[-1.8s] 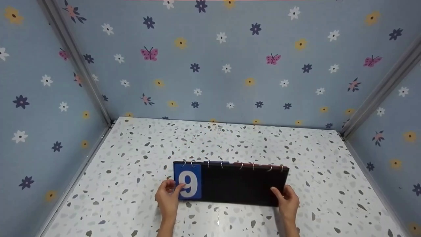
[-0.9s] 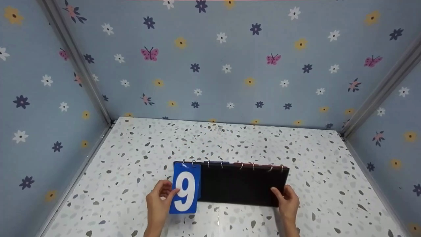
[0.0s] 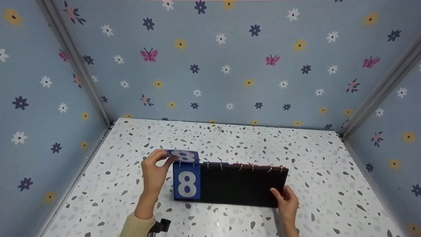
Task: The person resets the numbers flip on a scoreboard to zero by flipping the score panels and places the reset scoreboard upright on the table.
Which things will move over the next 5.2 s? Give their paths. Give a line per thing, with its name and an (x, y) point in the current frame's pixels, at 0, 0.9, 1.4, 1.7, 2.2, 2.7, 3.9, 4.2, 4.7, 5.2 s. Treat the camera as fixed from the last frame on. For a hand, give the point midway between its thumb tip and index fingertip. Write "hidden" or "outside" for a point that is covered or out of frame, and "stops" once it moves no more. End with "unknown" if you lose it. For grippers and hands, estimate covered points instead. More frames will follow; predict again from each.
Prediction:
blue number 9 score card: (182, 156) (188, 147) hidden hidden hidden hidden hidden hidden hidden hidden
blue number 8 score card: (187, 183) (187, 183) (187, 183) (187, 183) (187, 183) (188, 183) (181, 183) (182, 158) (189, 141) (190, 151)
left hand: (171, 153) (175, 139) (168, 151) (164, 163) (175, 176) (174, 177) (170, 173) (172, 155) (177, 141) (178, 144)

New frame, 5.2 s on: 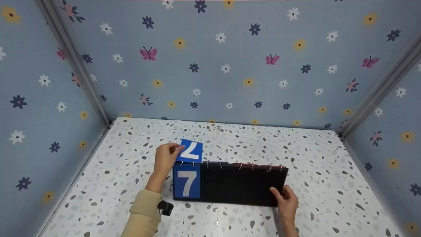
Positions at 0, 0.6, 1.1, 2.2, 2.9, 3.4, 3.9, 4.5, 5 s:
blue number 7 score card: (187, 182) (187, 182) (187, 182) (186, 189) (182, 177) (186, 145) (190, 141) hidden hidden
left hand: (178, 143) (169, 156) (174, 173) (172, 178) (170, 169) (175, 144) (176, 139) (172, 148) (169, 160)

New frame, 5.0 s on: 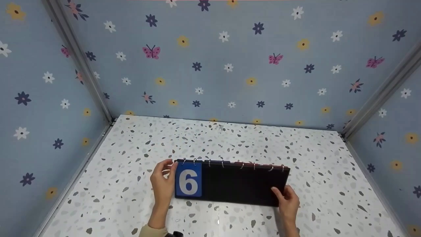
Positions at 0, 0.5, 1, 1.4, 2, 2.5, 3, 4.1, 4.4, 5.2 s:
blue number 6 score card: (189, 180) (189, 180) (190, 181) (189, 183) (189, 184) (187, 160) (190, 139) hidden hidden hidden
left hand: (170, 158) (176, 172) (176, 176) (174, 176) (171, 174) (171, 158) (176, 139) (173, 145) (168, 153) (176, 173)

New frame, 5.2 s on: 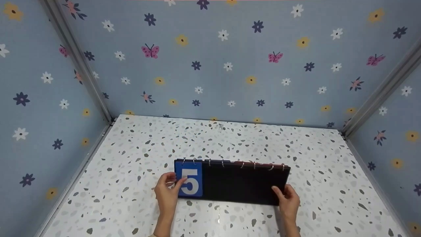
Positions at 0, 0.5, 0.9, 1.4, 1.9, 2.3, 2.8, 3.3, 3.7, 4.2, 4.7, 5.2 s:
blue number 5 score card: (189, 180) (189, 182) (187, 184) (186, 184) (183, 164) (189, 141) (191, 138) (189, 150) hidden hidden hidden hidden
left hand: (176, 172) (175, 174) (172, 175) (171, 173) (171, 158) (176, 141) (178, 137) (175, 141) (170, 147) (174, 166) (178, 173) (175, 174)

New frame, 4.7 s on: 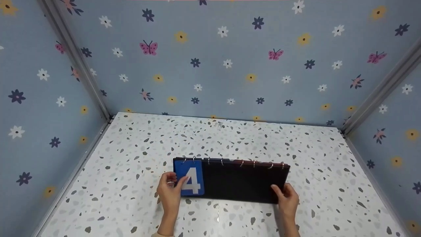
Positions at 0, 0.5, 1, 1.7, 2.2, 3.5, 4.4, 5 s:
blue number 4 score card: (190, 178) (187, 182) (185, 186) (187, 167) (186, 145) (190, 142) hidden hidden
left hand: (177, 172) (173, 172) (173, 173) (170, 163) (172, 143) (178, 136) (169, 158) (176, 172)

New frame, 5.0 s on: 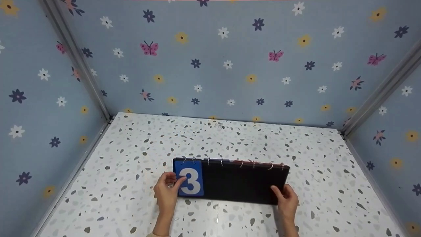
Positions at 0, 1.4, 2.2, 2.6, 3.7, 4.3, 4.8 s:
blue number 3 score card: (189, 179) (185, 182) (187, 141) (190, 136) hidden hidden hidden
left hand: (176, 172) (169, 172) (174, 140) (176, 136) (165, 150) (171, 168) (176, 176)

